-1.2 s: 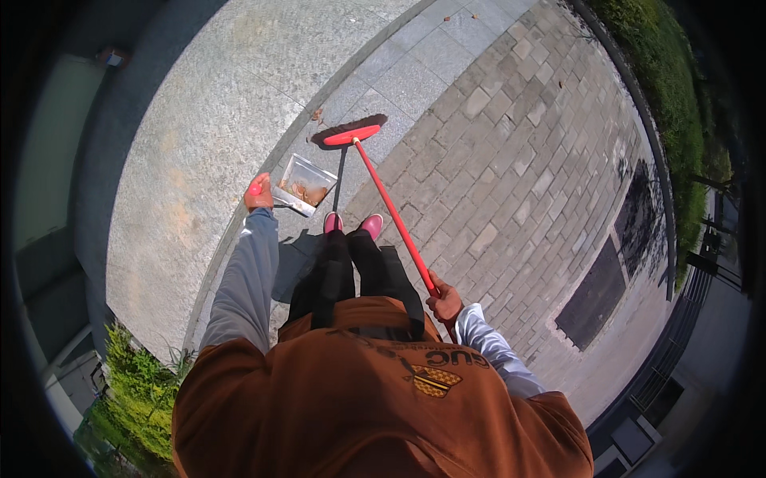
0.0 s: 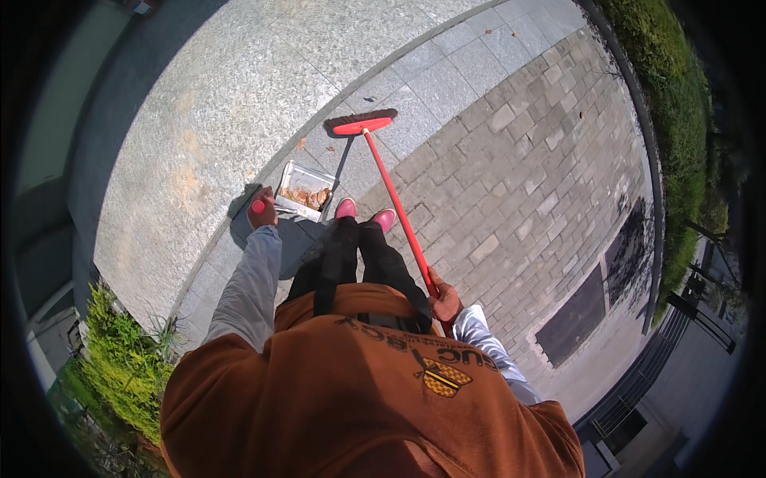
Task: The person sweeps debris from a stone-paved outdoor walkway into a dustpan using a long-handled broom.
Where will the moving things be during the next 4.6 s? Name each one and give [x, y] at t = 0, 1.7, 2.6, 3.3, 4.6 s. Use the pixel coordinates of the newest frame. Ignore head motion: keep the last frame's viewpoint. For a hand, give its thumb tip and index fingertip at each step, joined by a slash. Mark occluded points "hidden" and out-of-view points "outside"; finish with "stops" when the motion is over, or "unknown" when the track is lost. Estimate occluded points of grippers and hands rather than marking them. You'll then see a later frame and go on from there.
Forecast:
red long-handled broom: [396, 201] [387, 216] [511, 164] [534, 70] [577, 62]
metal dustpan with red-tipped handle: [303, 192] [308, 188] [398, 133] [469, 56] [535, 20]
left hand: [268, 193]/[267, 189] [284, 193]/[284, 188] [348, 121]/[347, 116] [425, 32]/[424, 30] [526, 3]/[524, 1]
right hand: [426, 299]/[430, 270] [454, 353]/[451, 324] [525, 253]/[526, 228] [549, 129]/[546, 115] [601, 115]/[597, 106]

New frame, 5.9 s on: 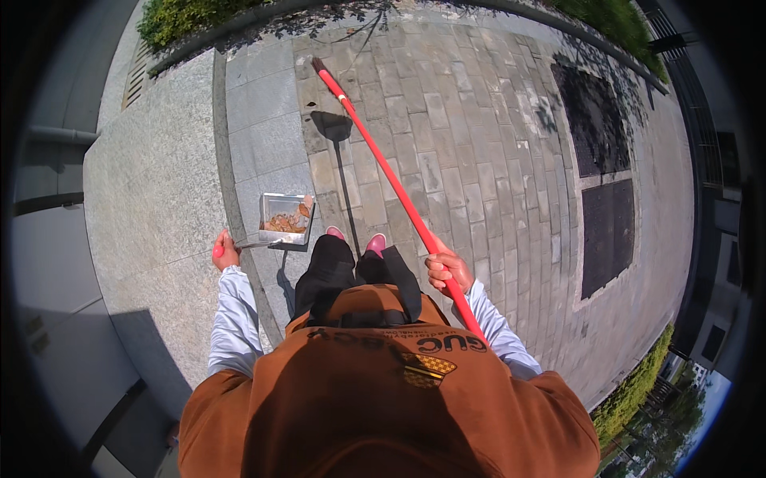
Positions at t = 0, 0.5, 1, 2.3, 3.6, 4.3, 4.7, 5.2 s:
red long-handled broom: [385, 167] [357, 74] [329, 25] [262, 29] outside outside outside outside
metal dustpan with red-tipped handle: [285, 221] [281, 153] [257, 119] [236, 88] [230, 63] stops
left hand: [226, 234]/[226, 230] [224, 150]/[224, 148] [208, 110]/[209, 112] [196, 82]/[197, 84] outside [168, 0]/outside outside outside
right hand: [434, 257]/[426, 232] [391, 136]/[391, 113] [342, 43]/[342, 34] [333, 19]/[329, 22] outside outside outside outside

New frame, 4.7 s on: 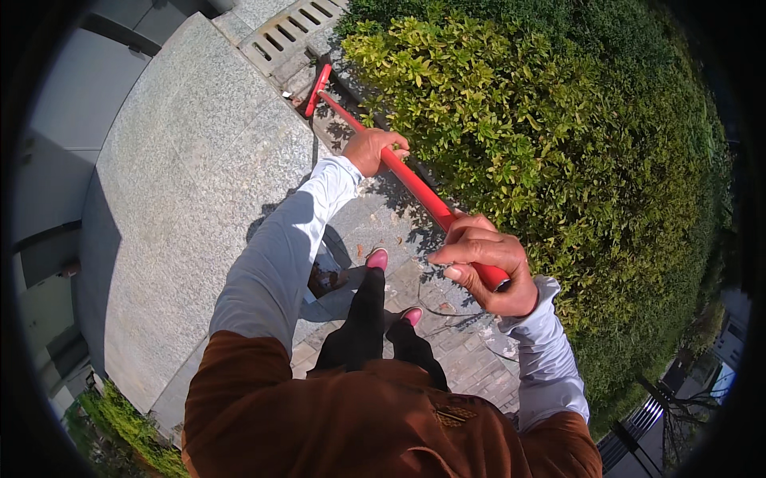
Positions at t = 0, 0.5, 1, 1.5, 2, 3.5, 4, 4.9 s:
red long-handled broom: [357, 125] [355, 115] [387, 130] [486, 265] [505, 353] [501, 412] [498, 434] [508, 448]
left hand: [405, 151]/[403, 149] [367, 111]/[371, 108] [418, 136]/[421, 133] [528, 281]/[538, 280] [504, 344]/[509, 344] [470, 405]/[470, 407] [466, 424]/[467, 426] [492, 438]/[494, 440]
right hand: [450, 268]/[442, 257] [409, 199]/[403, 198] [502, 272]/[497, 277] [615, 459]/[614, 454] [567, 470]/[564, 466] outside outside [485, 474]/[489, 473]

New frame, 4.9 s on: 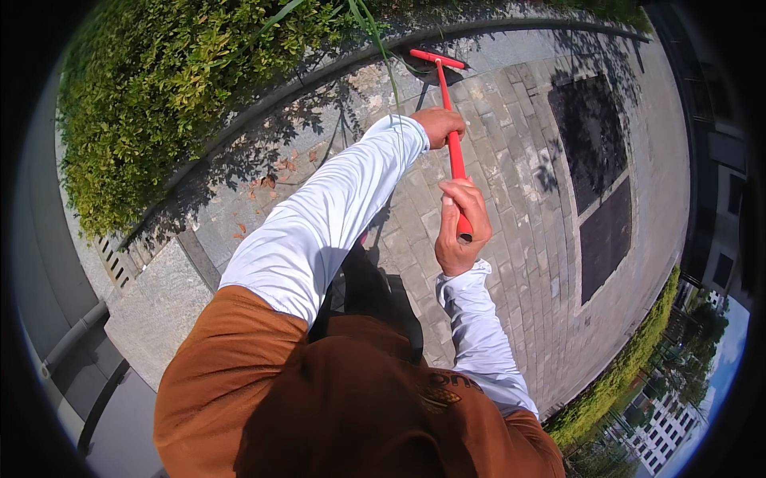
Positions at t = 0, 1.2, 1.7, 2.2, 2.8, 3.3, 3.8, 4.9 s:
red long-handled broom: [449, 114] [338, 160] [267, 202] [198, 289] [204, 274] [255, 253] [286, 298] [336, 277]
left hand: [451, 138]/[457, 135] [387, 175]/[368, 176] [330, 205]/[313, 210] [256, 270]/[247, 269] [269, 248]/[271, 242] [330, 254]/[329, 250] [338, 279]/[342, 272] [218, 324]/[223, 324]
right hand: [452, 197]/[448, 187] [418, 294]/[402, 299] [352, 332]/[338, 340] [284, 395]/[272, 405] [285, 410]/[266, 415] [327, 421]/[315, 425] [360, 458]/[355, 463] [376, 336]/[381, 313]

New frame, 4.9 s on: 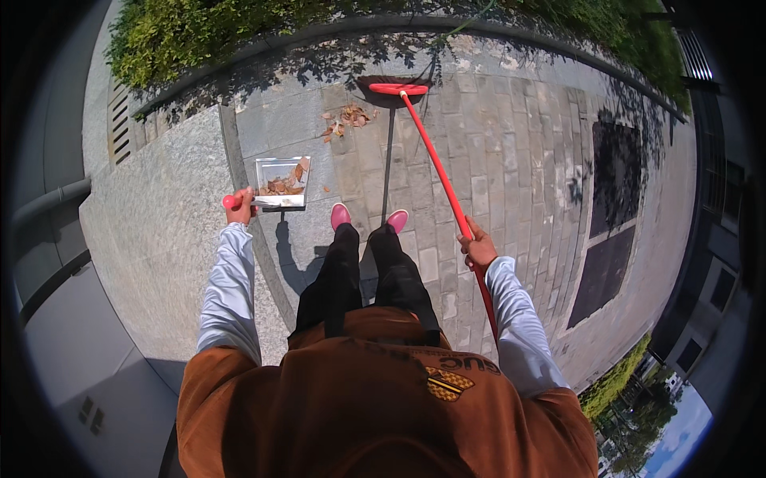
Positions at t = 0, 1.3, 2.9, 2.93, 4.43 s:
red long-handled broom: [437, 163] [356, 215] [388, 230] [381, 241] [357, 281]
metal dustpan with red-tipped handle: [281, 183] [291, 182] [286, 211] [288, 216] [295, 233]
left hand: [248, 188]/[252, 194] [263, 193]/[267, 193] [263, 238]/[265, 237] [266, 240]/[267, 238] [268, 250]/[269, 247]
right hand: [460, 239]/[467, 217] [432, 320]/[427, 289] [430, 332]/[432, 300] [428, 338]/[427, 306] [436, 363]/[428, 338]

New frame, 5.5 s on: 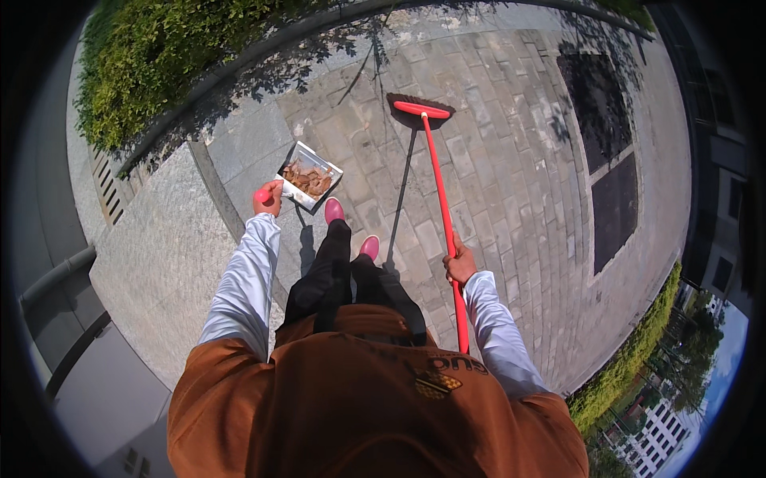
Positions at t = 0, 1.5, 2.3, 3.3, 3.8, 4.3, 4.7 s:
red long-handled broom: [439, 185] [431, 92] [367, 100] [379, 102] [371, 130] [397, 189] [435, 153]
metal dustpan with red-tipped handle: [308, 177] [335, 93] [283, 123] [292, 138] [290, 149] [303, 178] [314, 222]
left hand: [280, 186]/[280, 185] [306, 91]/[306, 91] [258, 130]/[259, 130] [272, 155]/[272, 153] [273, 170]/[274, 169] [283, 198]/[282, 194] [296, 246]/[294, 242]
right hand: [447, 262]/[454, 235] [472, 174]/[469, 149] [438, 161]/[425, 135] [451, 192]/[442, 163] [470, 220]/[453, 188] [486, 254]/[469, 227] [480, 216]/[473, 187]

